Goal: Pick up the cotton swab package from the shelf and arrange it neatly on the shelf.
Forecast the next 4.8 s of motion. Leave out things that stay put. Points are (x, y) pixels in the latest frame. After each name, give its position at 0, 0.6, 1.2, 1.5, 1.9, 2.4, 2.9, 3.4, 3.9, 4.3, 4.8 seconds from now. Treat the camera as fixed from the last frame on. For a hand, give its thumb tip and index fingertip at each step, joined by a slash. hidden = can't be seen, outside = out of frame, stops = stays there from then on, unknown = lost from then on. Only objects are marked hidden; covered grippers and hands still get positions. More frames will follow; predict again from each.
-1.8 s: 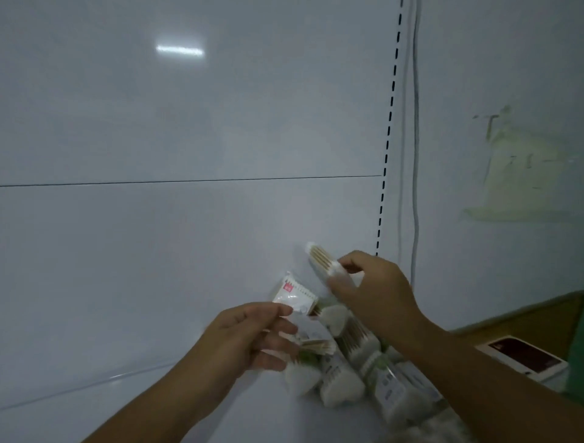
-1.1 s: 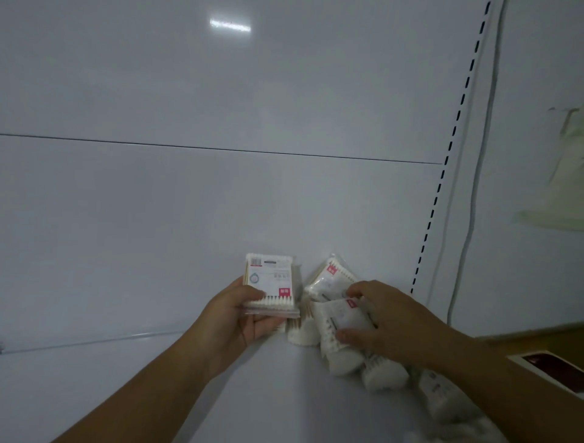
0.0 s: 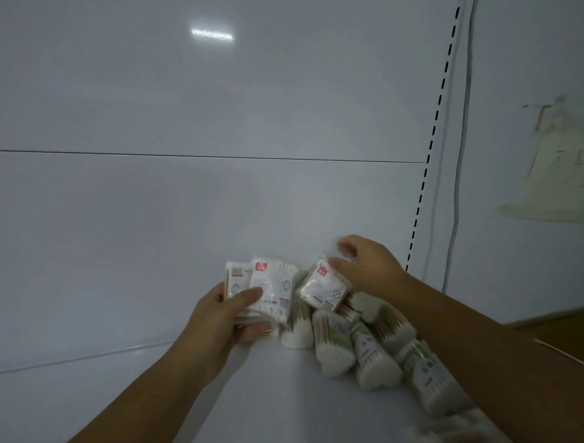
flat cotton swab packet with red logo: (239, 285) (171, 245) hidden hidden hidden hidden hidden hidden hidden hidden hidden
flat cotton swab packet with red logo: (272, 288) (212, 245) hidden hidden hidden hidden hidden hidden hidden hidden hidden
flat cotton swab packet with red logo: (324, 286) (291, 242) hidden hidden hidden hidden hidden hidden hidden hidden hidden
left hand: (261, 296)/(264, 286) (198, 251)/(204, 245) unknown
right hand: (326, 258)/(335, 238) (295, 239)/(303, 225) unknown

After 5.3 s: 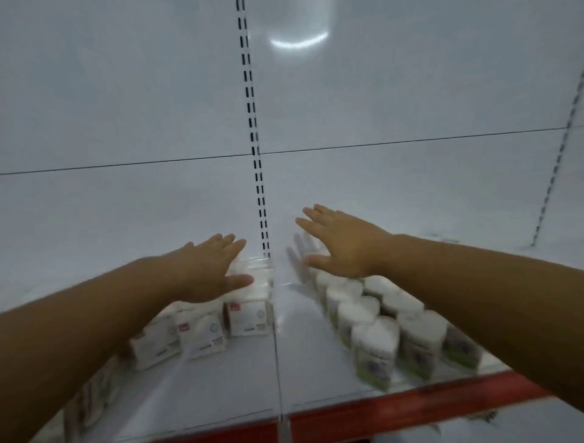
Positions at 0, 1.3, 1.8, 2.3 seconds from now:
left hand: (254, 274)/(246, 231) outside outside outside
right hand: (301, 255)/(297, 211) outside outside outside

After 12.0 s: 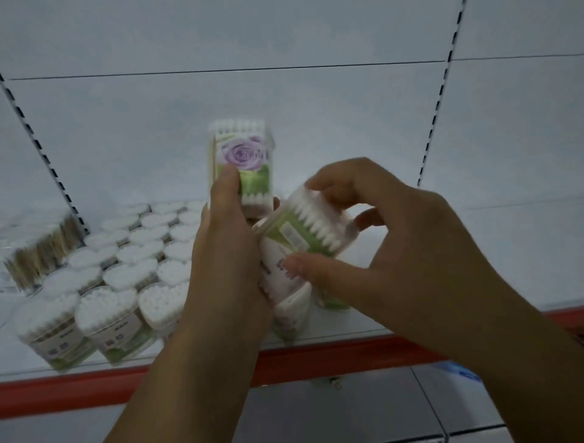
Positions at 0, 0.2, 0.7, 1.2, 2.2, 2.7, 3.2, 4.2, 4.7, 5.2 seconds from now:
heart-shaped cotton swab tub: (241, 167) (246, 156) (264, 152) (276, 175) (426, 201) (343, 211) (322, 205) stops
heart-shaped cotton swab tub: (301, 236) (345, 216) (384, 270) (350, 294) (333, 300) stops
left hand: (236, 158)/(278, 163) (249, 155)/(297, 152) (259, 156)/(280, 160) (265, 174)/(305, 185) (465, 189)/(441, 199) (425, 234)/(415, 214) (480, 194)/(488, 175) outside outside outside
right hand: (281, 269)/(297, 189) (360, 242)/(360, 192) (383, 299)/(394, 230) (352, 323)/(357, 254) (487, 178)/(455, 130) (343, 222)/(350, 197) (423, 225)/(416, 198) outside outside outside

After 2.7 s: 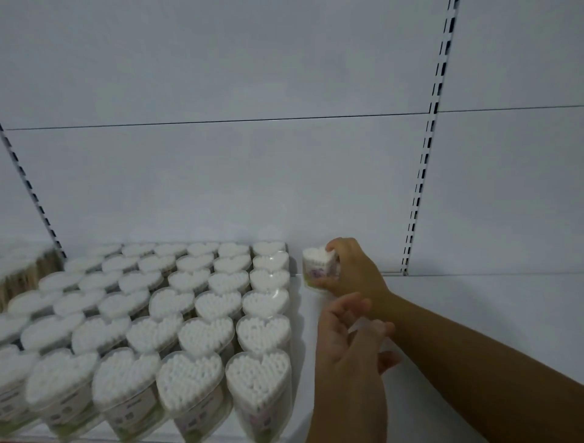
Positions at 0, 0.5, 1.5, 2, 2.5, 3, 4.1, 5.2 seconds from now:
heart-shaped cotton swab tub: (319, 266) (297, 253) stops
heart-shaped cotton swab tub: hidden hidden outside outside outside outside outside (383, 340)
heart-shaped cotton swab tub: hidden hidden outside outside outside outside hidden (414, 294)
heart-shaped cotton swab tub: hidden hidden outside outside outside outside outside (358, 265)
left hand: (377, 322)/(364, 295) (446, 281)/(452, 260) outside outside outside outside unknown
right hand: (313, 281)/(325, 252) (406, 294)/(399, 260) outside outside outside outside outside (357, 283)/(335, 265)

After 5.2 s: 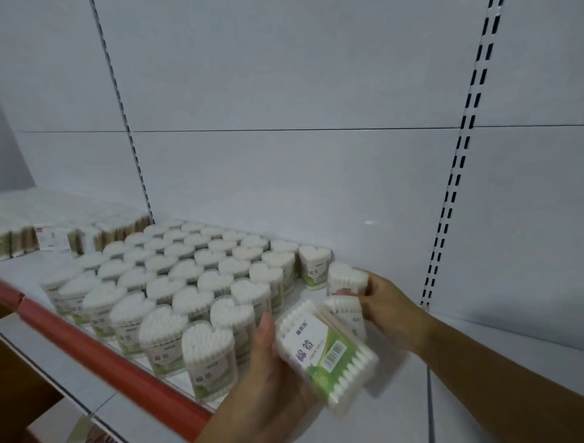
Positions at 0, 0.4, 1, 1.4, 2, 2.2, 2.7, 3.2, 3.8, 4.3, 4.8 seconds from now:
heart-shaped cotton swab tub: (326, 354) (325, 338) (332, 342) (262, 333) (317, 314) (319, 310) (290, 318) hidden hidden hidden hidden
heart-shaped cotton swab tub: (347, 315) (317, 290) (320, 294) (313, 292) (313, 277) (311, 277) hidden hidden hidden hidden hidden
heart-shaped cotton swab tub: (348, 280) (308, 277) (303, 266) (303, 266) (303, 266) (303, 266) (303, 266) hidden hidden hidden hidden
left hand: (271, 304)/(321, 303) (274, 317)/(331, 291) (260, 271)/(307, 275) (203, 331)/(276, 288) (327, 317)/(325, 281) (321, 319)/(322, 279) (301, 331)/(309, 296) (465, 407)/(474, 373) unknown
right hand: (331, 295)/(328, 275) (306, 285)/(312, 280) (345, 327)/(330, 301) (338, 315)/(337, 283) (316, 308)/(319, 282) (326, 305)/(321, 296) (333, 301)/(326, 303) (567, 440)/(551, 434) unknown

